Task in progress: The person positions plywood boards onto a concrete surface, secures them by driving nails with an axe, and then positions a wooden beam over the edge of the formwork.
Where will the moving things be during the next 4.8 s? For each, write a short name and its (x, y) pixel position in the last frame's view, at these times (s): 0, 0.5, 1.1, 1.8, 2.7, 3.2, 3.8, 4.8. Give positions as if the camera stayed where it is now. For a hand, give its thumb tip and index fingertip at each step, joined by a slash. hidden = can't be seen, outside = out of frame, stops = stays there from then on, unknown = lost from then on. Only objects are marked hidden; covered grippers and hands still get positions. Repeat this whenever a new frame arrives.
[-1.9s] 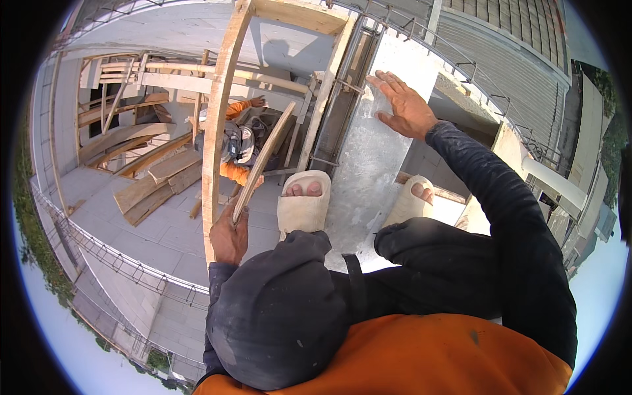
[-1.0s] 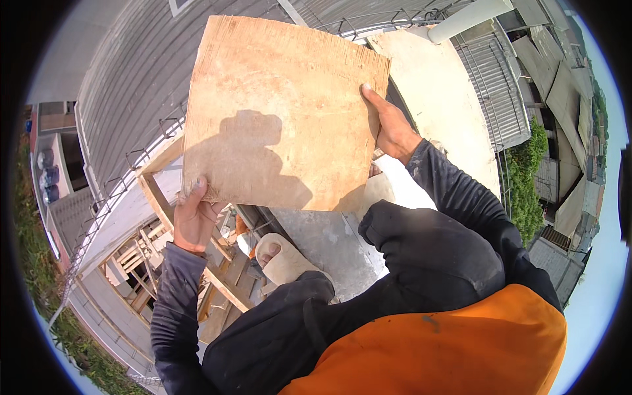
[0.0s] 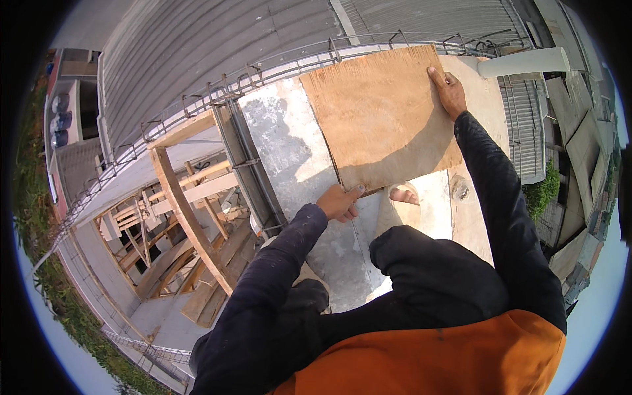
square brown plywood board: (380, 118) (372, 118) (371, 120) (370, 121) (388, 131) (436, 131) (369, 145) (361, 144)
left hand: (361, 187)/(351, 204) (350, 189)/(343, 206) (349, 191)/(340, 209) (340, 183)/(330, 197) (335, 192)/(320, 191) (394, 185)/(424, 162) (290, 134)/(303, 130) (320, 151)/(329, 149)
right hand: (427, 70)/(432, 77) (422, 75)/(428, 80) (422, 81)/(424, 84) (426, 90)/(435, 92) (454, 106)/(447, 103) (515, 117)/(502, 95) (414, 192)/(414, 176) (418, 215)/(433, 181)

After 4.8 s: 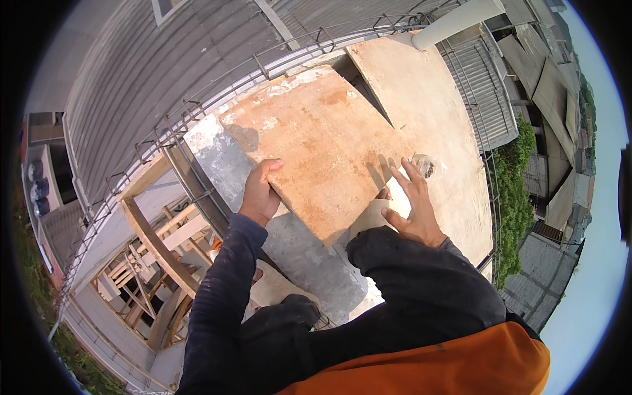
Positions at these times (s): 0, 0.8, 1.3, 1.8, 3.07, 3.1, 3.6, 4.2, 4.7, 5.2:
square brown plywood board: (314, 148) (320, 130) (326, 124) (327, 126) (322, 131) (319, 137) (326, 131) (323, 123) stops
left hand: (275, 163)/(284, 160) (286, 138)/(290, 135) (270, 128)/(267, 137) (270, 132)/(267, 141) (270, 138)/(264, 146) (269, 139)/(263, 146) (279, 155)/(265, 163) (254, 234)/(236, 240) (191, 213)/(189, 224) (214, 198)/(195, 196)
right hand: (387, 206)/(394, 168) (374, 168)/(372, 174) (378, 161)/(373, 170) (378, 161)/(376, 172) (288, 119)/(278, 83) (273, 116)/(260, 79) (261, 124)/(247, 95) (248, 183)/(220, 162) (280, 214)/(250, 200) (272, 227)/(240, 208)

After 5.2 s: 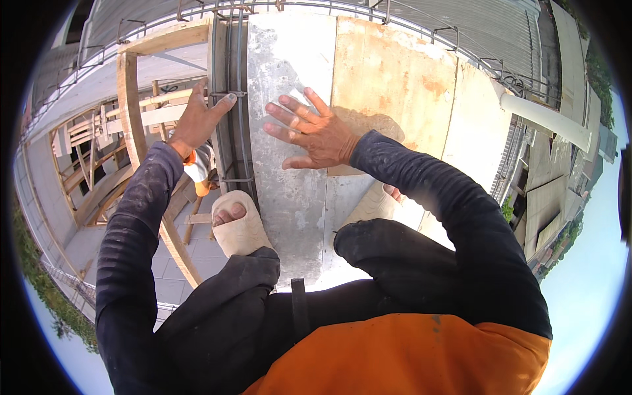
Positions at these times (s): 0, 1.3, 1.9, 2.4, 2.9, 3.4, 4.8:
left hand: (234, 102)/(207, 87) (226, 85)/(221, 73) (220, 82)/(213, 70) (233, 105)/(226, 83) (298, 95)/(304, 67) (411, 73)/(419, 38) (345, 118)/(330, 59)
right hand: (284, 169)/(263, 131) (342, 283)/(351, 290) (330, 277)/(322, 279) (421, 236)/(427, 230) (442, 100)/(447, 89) (440, 68)/(451, 52) (375, 97)/(377, 61)

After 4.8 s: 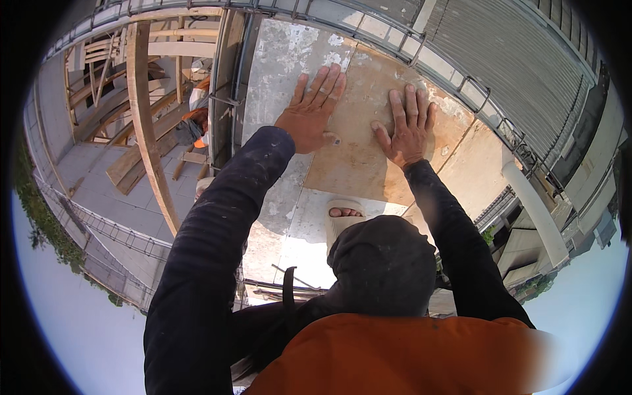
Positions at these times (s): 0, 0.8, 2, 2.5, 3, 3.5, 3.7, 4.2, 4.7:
wooden-handled axe: (279, 290) (279, 290) (279, 290) (282, 287) (288, 289) (293, 313) (300, 329) (270, 338) (267, 229)
left hand: (336, 138)/(340, 77) (337, 134)/(344, 72) (245, 299)/(243, 298) (293, 292)/(289, 294) (294, 288)/(296, 288) (286, 308)/(291, 304) (292, 319)/(296, 313) (264, 335)/(271, 328) (269, 270)/(274, 255)
right hand: (374, 125)/(391, 92) (378, 119)/(397, 85) (381, 57)/(400, 24) (361, 121)/(373, 75) (337, 204)/(354, 161) (355, 194)/(368, 179) (327, 200)/(336, 185) (304, 206)/(309, 191) (249, 273)/(255, 254)

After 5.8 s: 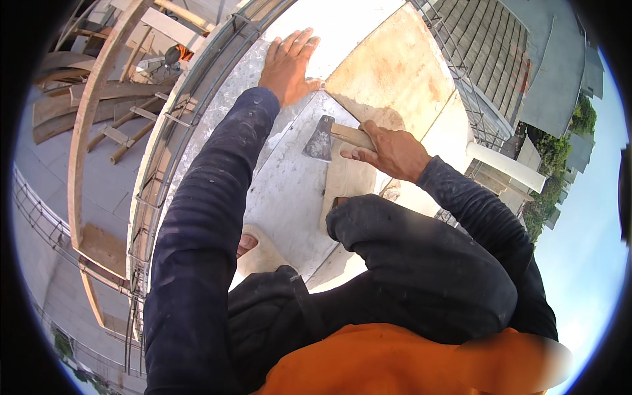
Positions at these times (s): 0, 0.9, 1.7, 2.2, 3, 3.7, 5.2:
wooden-handled axe: (354, 138) (370, 90) (381, 85) (393, 94) (403, 128) (432, 115) (503, 113)
left hand: (319, 76)/(316, 36) (322, 95)/(294, 46) unknown
right hand: (357, 152)/(369, 133) (367, 98)/(378, 90) (378, 89)/(388, 85) (380, 97)/(389, 102) (384, 139)/(383, 140) (417, 120)/(414, 122) (482, 112)/(477, 112)

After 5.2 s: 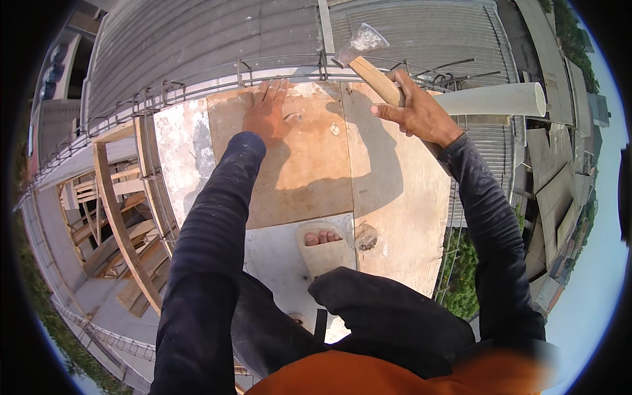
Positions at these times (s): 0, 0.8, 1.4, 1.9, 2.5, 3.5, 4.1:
wooden-handled axe: (383, 84) (343, 75) (349, 79) (348, 85) (382, 15) (324, 56) (325, 56)
right hand: (369, 103)/(383, 87) (351, 89)/(364, 78) (357, 92)/(357, 82) (356, 99)/(360, 88) outside (296, 25)/(307, 23) (298, 32)/(311, 29)

